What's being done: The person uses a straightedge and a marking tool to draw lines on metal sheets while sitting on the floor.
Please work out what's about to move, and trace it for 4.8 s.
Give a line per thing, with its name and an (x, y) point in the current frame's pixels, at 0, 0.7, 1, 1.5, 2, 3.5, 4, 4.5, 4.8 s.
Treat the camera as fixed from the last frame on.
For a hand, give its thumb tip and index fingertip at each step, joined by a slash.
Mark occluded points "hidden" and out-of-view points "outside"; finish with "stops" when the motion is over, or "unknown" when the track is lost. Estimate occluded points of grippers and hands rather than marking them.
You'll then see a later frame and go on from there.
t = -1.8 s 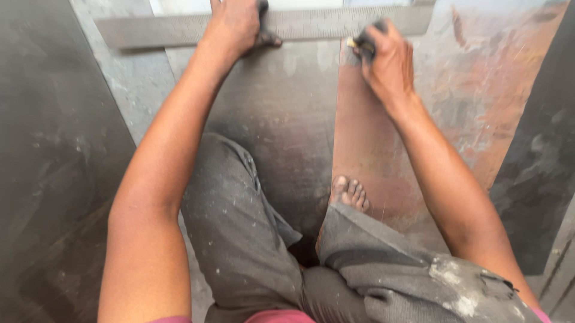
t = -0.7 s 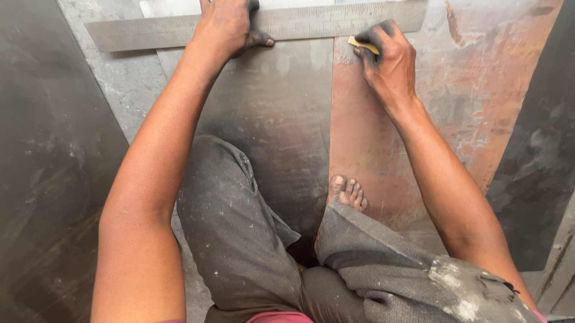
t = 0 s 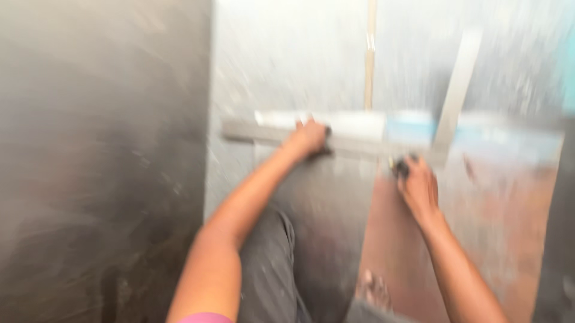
steel L-shaped square ruler: (346, 146) (348, 149) (342, 169) (346, 150) (345, 151) (346, 151) (344, 151) (346, 155) (370, 181)
small yellow marking tool: (394, 165) (399, 178) (396, 196) (400, 177) (395, 174) (386, 212) (391, 176) (361, 268) outside
left hand: (331, 152)/(322, 134) (331, 161)/(320, 142) (329, 172)/(320, 149) (331, 162)/(324, 137) (331, 162)/(324, 139) (331, 165)/(324, 140) (331, 164)/(324, 142) (334, 168)/(322, 146) (369, 208)/(352, 180)
right hand: (401, 172)/(401, 160) (396, 179)/(396, 171) (397, 203)/(407, 192) (397, 178)/(398, 171) (397, 176)/(397, 172) (393, 220)/(391, 219) (388, 177)/(390, 173) (363, 270)/(362, 261) outside

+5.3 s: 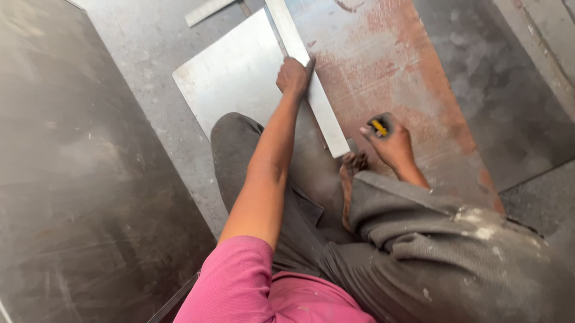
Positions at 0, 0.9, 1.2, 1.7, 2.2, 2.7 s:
steel L-shaped square ruler: (297, 51) (307, 35) (312, 48) (309, 44) (311, 48) (311, 52)
small yellow marking tool: (379, 128) (351, 112) stops
left hand: (313, 57)/(291, 64) (315, 33)/(293, 10) (314, 36)/(297, 21) (314, 32)/(294, 11) (315, 33)/(297, 20) (343, 41)/(335, 46)
right hand: (362, 131)/(373, 123) (335, 123)/(349, 107) stops

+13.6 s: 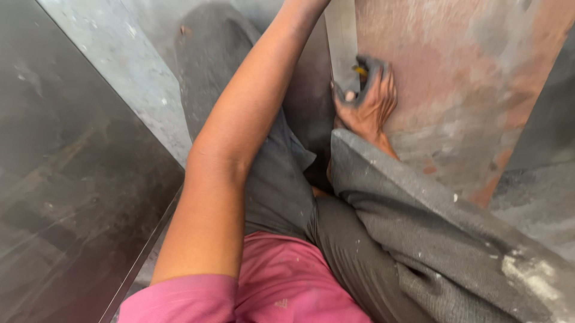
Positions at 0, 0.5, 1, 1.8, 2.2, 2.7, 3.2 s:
steel L-shaped square ruler: (342, 31) (340, 23) outside outside outside outside outside
small yellow marking tool: (360, 70) (359, 73) (360, 72) outside outside (349, 58) (340, 77)
right hand: (334, 85)/(363, 59) (335, 86)/(361, 60) (335, 85)/(362, 58) outside (372, 50)/(367, 15) (326, 78)/(353, 54) (317, 88)/(345, 72)

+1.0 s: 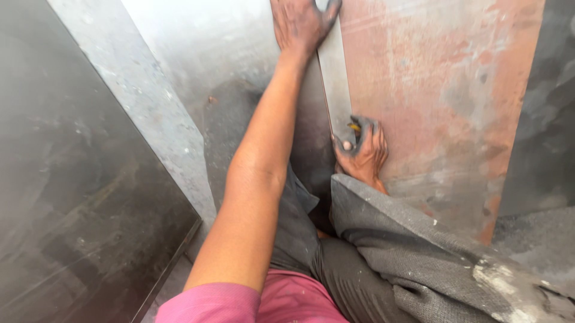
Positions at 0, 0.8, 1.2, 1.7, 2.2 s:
steel L-shaped square ruler: (331, 49) outside outside (305, 17) outside
small yellow marking tool: (355, 127) outside (335, 5) (345, 117) (338, 131)
left hand: (336, 3)/outside outside outside outside (313, 6)/outside
right hand: (334, 137)/(356, 117) outside (363, 111)/(358, 86) (327, 132)/(348, 113) (319, 139)/(342, 126)

